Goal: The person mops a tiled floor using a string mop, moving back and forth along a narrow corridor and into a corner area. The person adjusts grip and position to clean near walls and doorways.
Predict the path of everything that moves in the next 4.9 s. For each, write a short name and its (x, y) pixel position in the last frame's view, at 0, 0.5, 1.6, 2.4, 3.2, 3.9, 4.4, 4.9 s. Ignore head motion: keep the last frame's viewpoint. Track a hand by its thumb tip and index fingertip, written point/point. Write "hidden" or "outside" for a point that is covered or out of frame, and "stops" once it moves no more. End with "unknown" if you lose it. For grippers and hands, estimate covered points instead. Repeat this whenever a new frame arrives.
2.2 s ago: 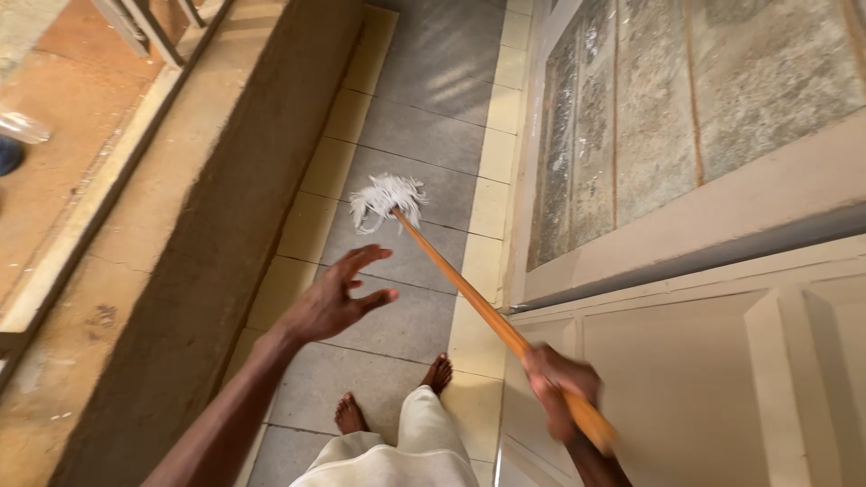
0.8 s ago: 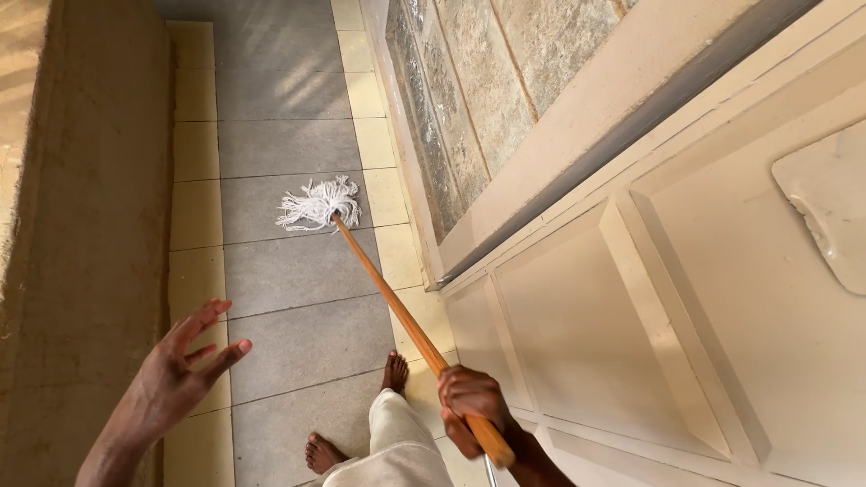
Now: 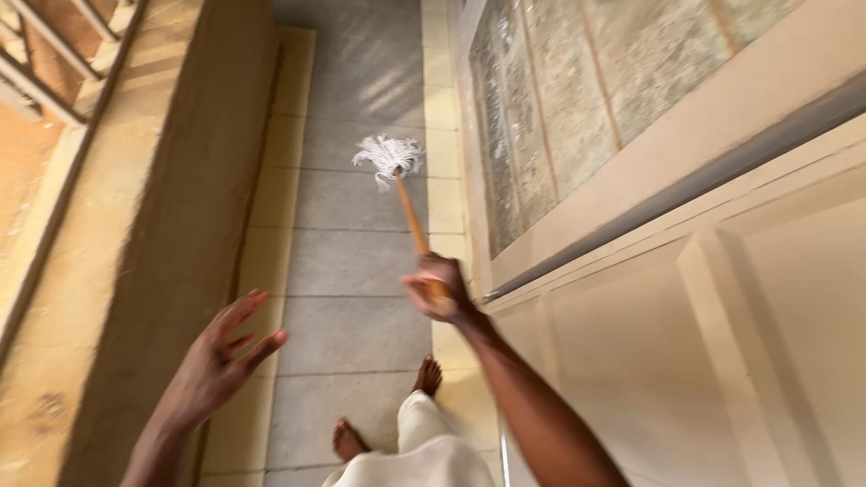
string mop with wooden handle: (410, 212) (460, 284) (443, 231) (490, 285) (440, 159) (353, 144) (330, 46) outside
left hand: (282, 335)/(268, 296) (342, 316)/(336, 274) (340, 333)/(328, 294) (477, 381)/(482, 312) (478, 213)/(473, 213) (376, 195)/(367, 202) (400, 95)/(385, 93) outside
right hand: (405, 278)/(427, 291) (523, 393)/(544, 430) (423, 308)/(443, 321) (640, 409)/(649, 432) (501, 189)/(506, 212) (336, 193)/(359, 203) (359, 38)/(369, 54) outside

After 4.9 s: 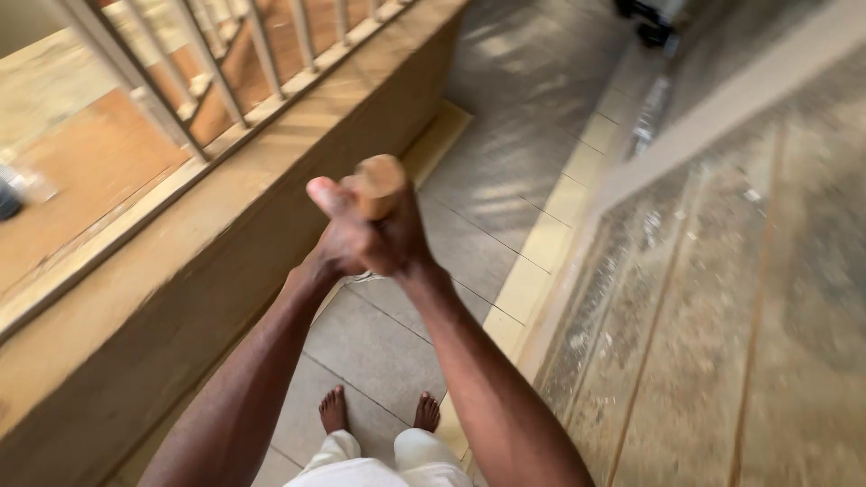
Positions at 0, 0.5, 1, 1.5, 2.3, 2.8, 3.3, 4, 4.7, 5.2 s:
string mop with wooden handle: (371, 230) (367, 269) (276, 445) outside (239, 451) (393, 280) (419, 282) (428, 479) outside outside
left hand: (324, 182)/(364, 209) (272, 311)/(294, 313) outside outside (242, 410)/(228, 443) (425, 213)/(410, 239) (460, 245)/(430, 263) outside/(457, 481) outside outside
right hand: (333, 212)/(361, 251) (271, 310)/(302, 308) outside outside (242, 454)/(259, 468) (381, 278)/(386, 285) (401, 286)/(407, 305) (427, 446)/(412, 467) outside outside

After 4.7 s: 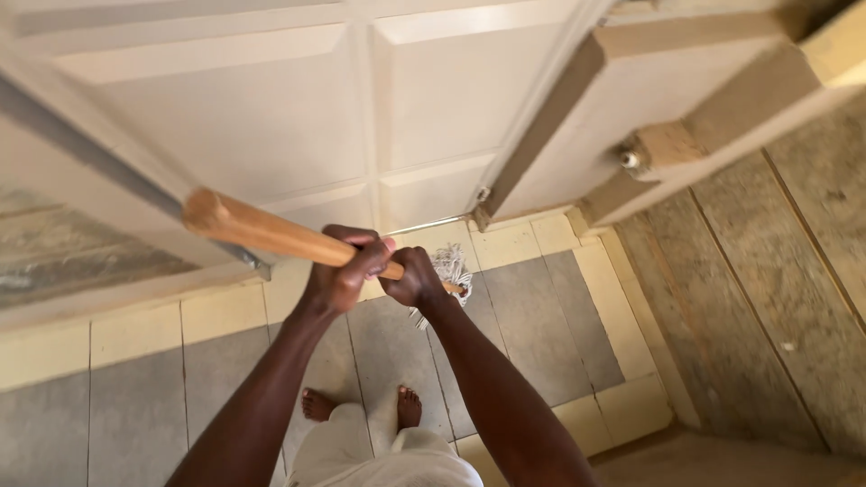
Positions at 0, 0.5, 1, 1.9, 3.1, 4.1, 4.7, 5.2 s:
string mop with wooden handle: (391, 269) (411, 332) (419, 321) (509, 269) (668, 370) (456, 241) (482, 364) outside
left hand: (389, 251)/(368, 281) (406, 330)/(367, 354) (435, 310)/(375, 314) (530, 252)/(495, 211) (696, 381)/(680, 339) (470, 161)/(448, 135) (475, 388)/(457, 327) outside
right hand: (376, 273)/(385, 281) (393, 320)/(405, 333) (403, 320)/(404, 320) (479, 271)/(482, 276) (642, 344)/(623, 369) (454, 243)/(434, 262) (489, 337)/(479, 350) (365, 463)/(360, 465)

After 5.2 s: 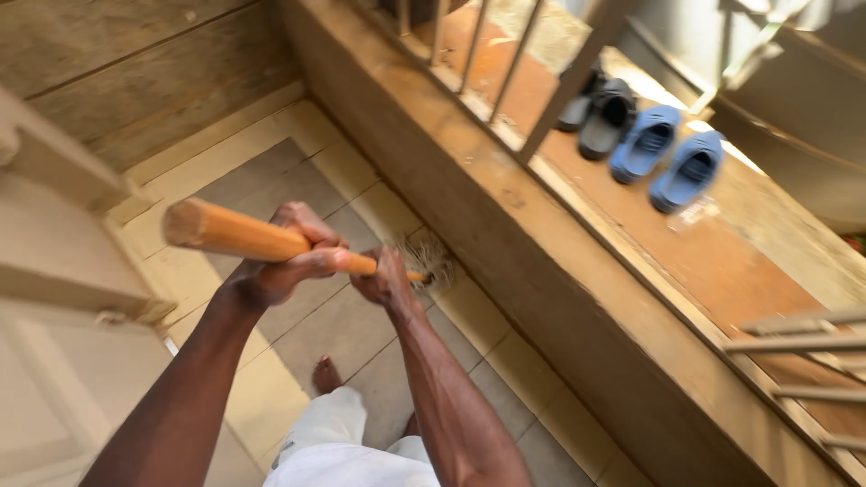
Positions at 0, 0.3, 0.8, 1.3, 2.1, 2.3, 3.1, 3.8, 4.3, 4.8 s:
string mop with wooden handle: (361, 265) (433, 316) (315, 301) (113, 237) (163, 83) (120, 112) (161, 266) (109, 198) (266, 353) (372, 365)
left hand: (355, 251)/(296, 266) (423, 298)/(381, 309) (254, 301)/(203, 303) outside (135, 53)/(122, 70) (56, 61)/(35, 62) (144, 223)/(141, 232) (37, 132)/(70, 162) (241, 312)/(295, 320) (356, 299)/(399, 298)
right hand: (356, 271)/(361, 275) (420, 317)/(427, 328) (333, 288)/(344, 317) (153, 248)/(169, 263) (186, 118)/(188, 116) (156, 148)/(176, 152) (190, 294)/(200, 288) (162, 234)/(151, 228) (290, 380)/(289, 370) (399, 386)/(372, 379)

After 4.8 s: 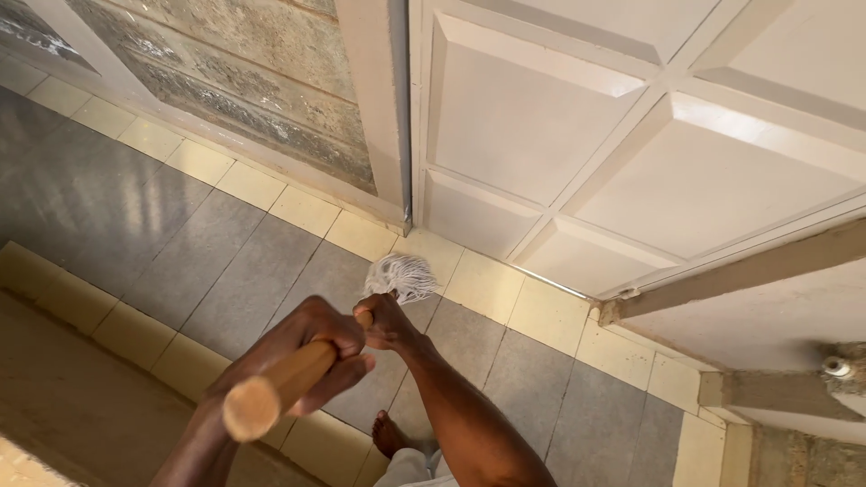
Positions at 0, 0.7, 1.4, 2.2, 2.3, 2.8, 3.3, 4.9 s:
string mop with wooden handle: (364, 321) (562, 342) (537, 365) (702, 407) (707, 408) (660, 418) (649, 419) (684, 374)
left hand: (374, 356)/(324, 369) (590, 365)/(565, 360) (590, 397)/(548, 354) (748, 442)/(762, 429) (753, 446)/(765, 434) (740, 478)/(696, 427) outside (851, 411)/(787, 348)
right hand: (351, 324)/(376, 319) (524, 337)/(542, 352) (490, 344)/(493, 361) (642, 381)/(651, 403) (647, 395)/(649, 396) (603, 396)/(600, 400) (580, 410)/(582, 408) (615, 358)/(618, 358)

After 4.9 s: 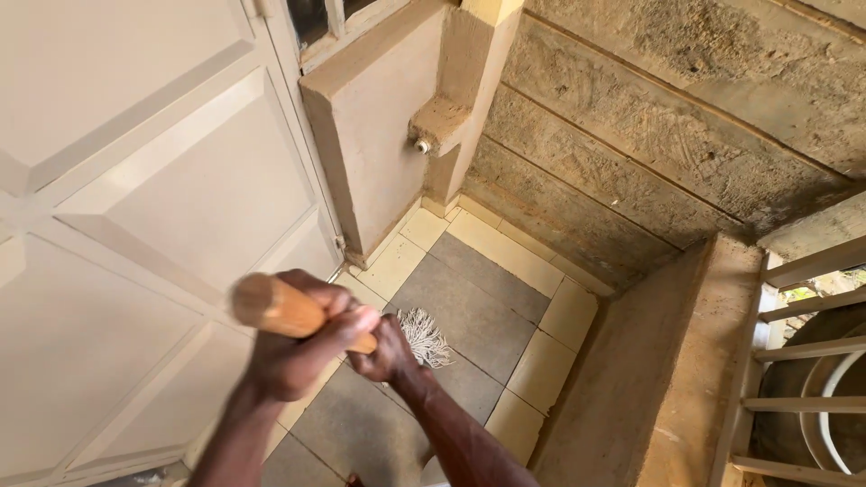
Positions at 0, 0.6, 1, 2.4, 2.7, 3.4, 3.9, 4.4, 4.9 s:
string mop with wooden handle: (364, 344) (477, 278) (514, 300) (558, 296) (571, 316) (495, 323) (569, 310) (517, 280) (431, 301)
left hand: (377, 324)/(316, 347) (503, 296)/(468, 300) (519, 312)/(499, 304) (623, 308)/(583, 303) (631, 351)/(586, 334) (558, 290)/(506, 286) (597, 316)/(559, 315) (521, 247)/(521, 241) (441, 260)/(413, 234)
right hand: (358, 351)/(358, 347) (452, 270)/(462, 292) (486, 289)/(507, 307) (534, 290)/(529, 300) (488, 258)/(484, 266) (471, 319)/(471, 333) (543, 303)/(549, 318) (499, 289)/(492, 283) (421, 315)/(426, 286)

